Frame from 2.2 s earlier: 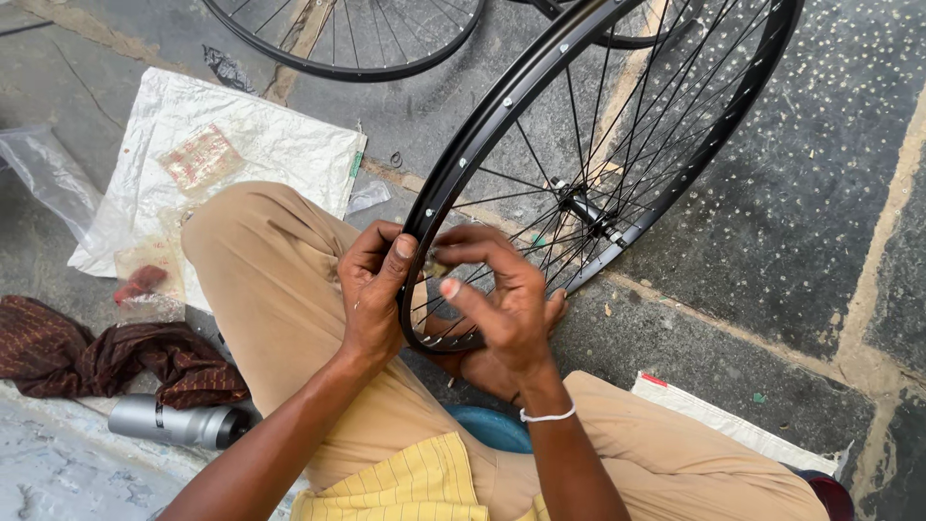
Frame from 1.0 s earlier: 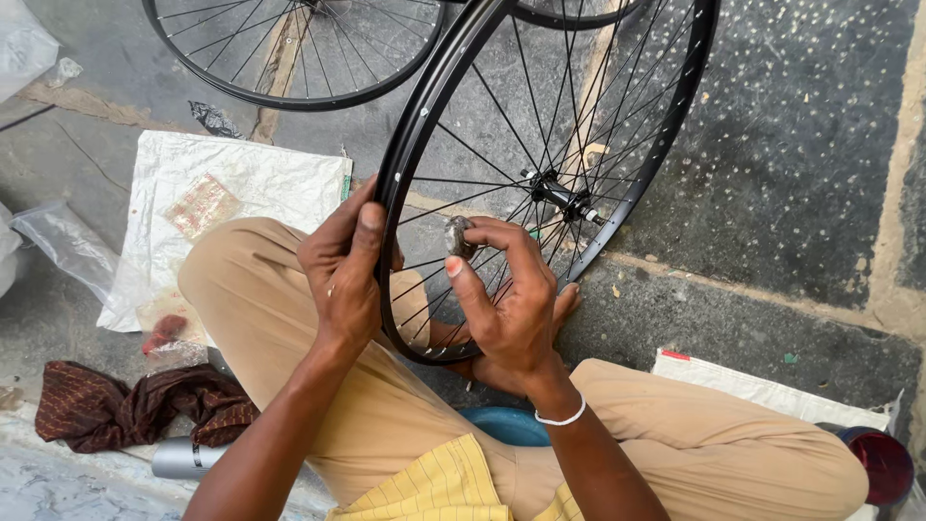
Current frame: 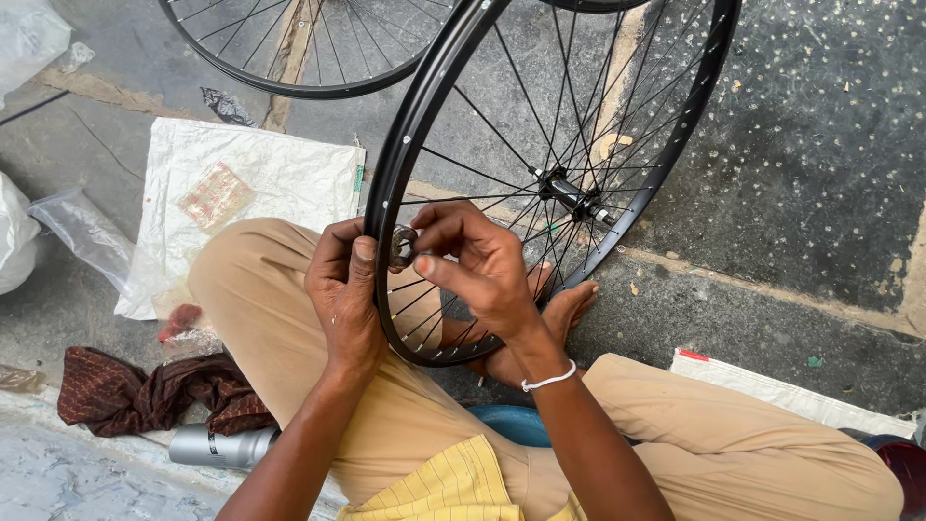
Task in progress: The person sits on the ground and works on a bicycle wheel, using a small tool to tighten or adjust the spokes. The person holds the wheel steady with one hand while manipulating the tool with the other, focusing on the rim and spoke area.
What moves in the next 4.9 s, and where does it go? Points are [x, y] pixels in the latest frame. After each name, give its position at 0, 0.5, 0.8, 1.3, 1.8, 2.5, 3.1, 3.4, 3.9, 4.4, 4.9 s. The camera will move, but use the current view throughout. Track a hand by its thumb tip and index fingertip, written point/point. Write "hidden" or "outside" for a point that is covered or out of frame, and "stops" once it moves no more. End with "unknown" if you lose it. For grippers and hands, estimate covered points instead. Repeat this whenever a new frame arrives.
black spoked bicycle wheel: [569, 194] [562, 192] [563, 191] [563, 191] [542, 198] [536, 204] [564, 199] stops
small round metal spoke wrench: [402, 246] [397, 250] [399, 250] [398, 246] [406, 246] [448, 246] [414, 264] [415, 268] [414, 255] stops
left hand: [365, 241]/[376, 227] [359, 245]/[372, 232] [363, 243]/[374, 232] [361, 235]/[376, 235] [331, 208]/[359, 193] [389, 248]/[400, 216] [376, 248]/[387, 247] [381, 250]/[389, 250] [379, 244]/[384, 248] [372, 245]/[379, 244] [362, 229]/[369, 214]
right hand: [410, 262]/[407, 237] [412, 260]/[403, 205] [419, 242]/[412, 189] [404, 264]/[388, 239] [418, 256]/[414, 231] [443, 262]/[448, 229] [415, 295]/[420, 246] [420, 277]/[420, 226] [410, 286]/[422, 263] [416, 272]/[421, 221] [418, 298]/[418, 257]

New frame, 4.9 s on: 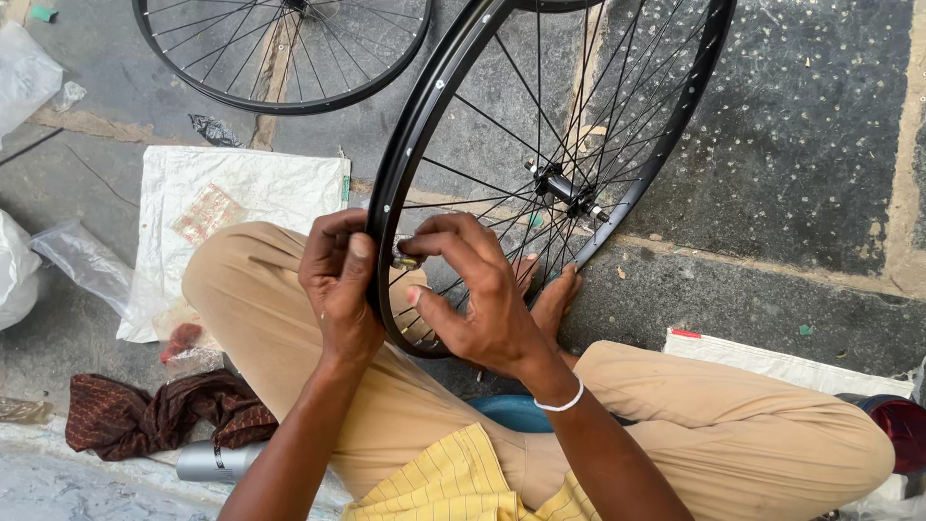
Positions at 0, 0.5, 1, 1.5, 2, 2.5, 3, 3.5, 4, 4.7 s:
black spoked bicycle wheel: [564, 190] [581, 179] [574, 191] [579, 194] [574, 193] [573, 189] [574, 191] [576, 189] [576, 192] [580, 195]
small round metal spoke wrench: [407, 253] [440, 233] [402, 260] [412, 268] [402, 267] [402, 261] [406, 251] [408, 260] stops
left hand: [358, 232]/[365, 217] [372, 236]/[393, 259] [361, 257]/[379, 254] [372, 272]/[382, 252] [363, 264]/[373, 253] [361, 249]/[375, 253] [371, 254]/[386, 259] [377, 259]/[395, 249] [374, 249]/[383, 239] [381, 257]/[394, 246]
right hand: [418, 297]/[415, 257] [434, 261]/[451, 219] [406, 286]/[409, 259] [428, 269]/[419, 211] [402, 290]/[405, 226] [421, 281]/[414, 263] [426, 291]/[415, 229] [414, 265]/[414, 236] [408, 265]/[419, 246] [415, 271]/[433, 262]

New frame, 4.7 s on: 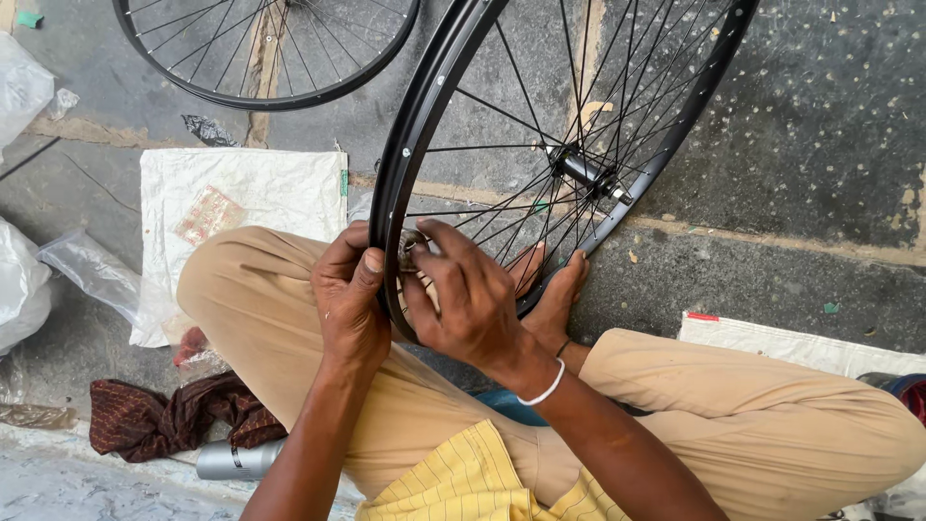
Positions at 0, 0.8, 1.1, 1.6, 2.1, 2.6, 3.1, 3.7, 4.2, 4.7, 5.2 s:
black spoked bicycle wheel: [583, 171] [591, 175] [558, 175] [551, 168] [536, 179] [539, 173] [540, 177] [557, 176] [572, 158] stops
small round metal spoke wrench: [411, 249] [419, 246] [469, 236] [400, 248] [391, 253] [398, 251] [395, 250] [408, 245] [415, 243] [414, 249] [411, 241]
left hand: [377, 249]/[391, 236] [366, 240]/[403, 233] [371, 206]/[400, 244] [365, 240]/[386, 272] [361, 236]/[385, 246] [365, 236]/[384, 236] [372, 242]/[390, 249] [380, 249]/[400, 255] [371, 232]/[397, 223] [388, 246]/[411, 240] [377, 248]/[405, 234]
right hand: [414, 261]/[431, 251] [413, 262]/[428, 244] [457, 255]/[486, 225] [416, 263]/[414, 248] [397, 277]/[409, 253] [407, 265]/[416, 235] [406, 270]/[408, 253] [410, 284]/[415, 232] [422, 249]/[425, 236] [420, 272]/[434, 253] [409, 260]/[424, 232]

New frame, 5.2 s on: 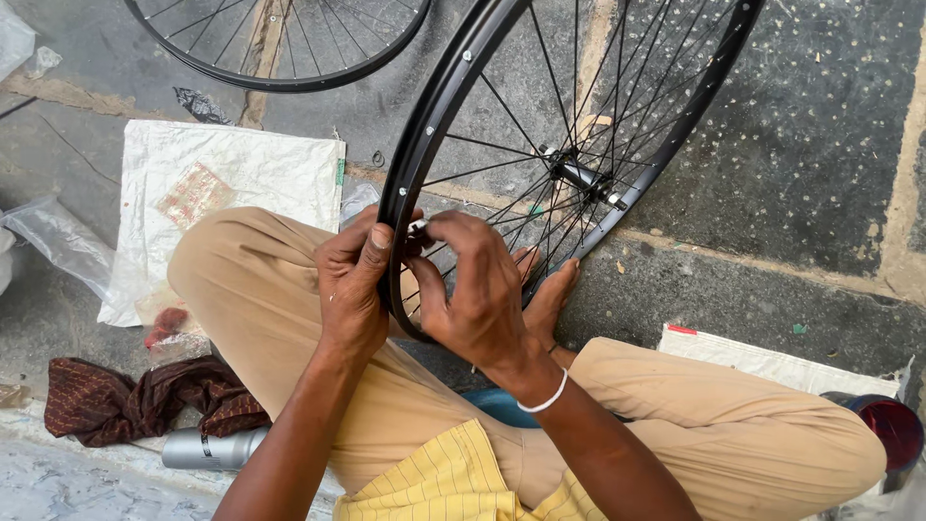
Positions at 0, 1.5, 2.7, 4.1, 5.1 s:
black spoked bicycle wheel: [579, 175] [593, 178] [578, 185] [531, 184] [564, 186]
small round metal spoke wrench: [418, 236] [459, 208] [408, 211] [469, 248] hidden
left hand: [382, 240]/[407, 229] [397, 175]/[415, 211] [355, 193]/[364, 200] [370, 232]/[382, 265] [431, 256]/[449, 220]
right hand: [413, 255]/[434, 228] [450, 228]/[482, 194] [402, 245]/[399, 210] [453, 273]/[482, 246] [458, 286]/[456, 269]

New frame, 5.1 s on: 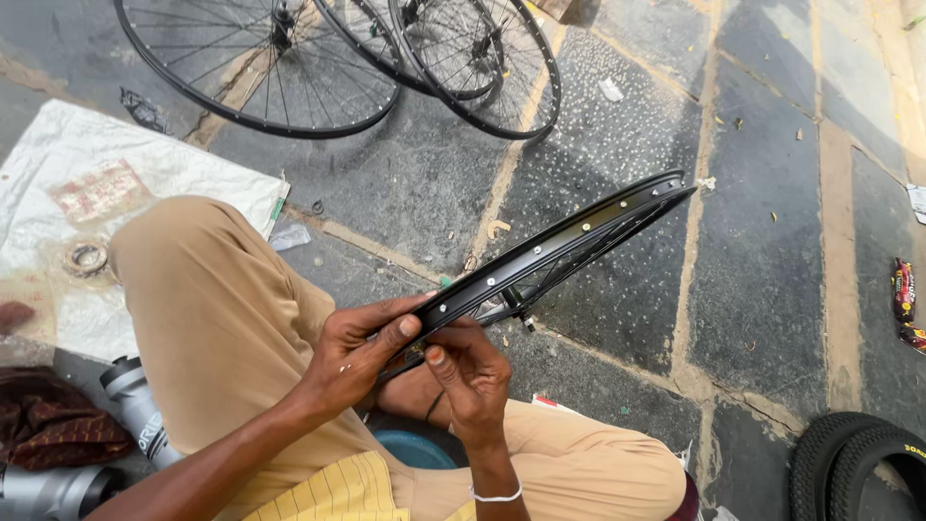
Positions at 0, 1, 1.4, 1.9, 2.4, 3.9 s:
left hand: [410, 328]/[426, 302] [358, 296]/[357, 306] [369, 303]/[373, 303] [362, 299]/[368, 303] [355, 309]/[362, 298] [363, 297]/[354, 297]
right hand: [430, 356]/[429, 342] [394, 350]/[402, 312] [389, 339]/[401, 297] [390, 336]/[395, 315] [389, 327]/[398, 292] [400, 333]/[387, 290]

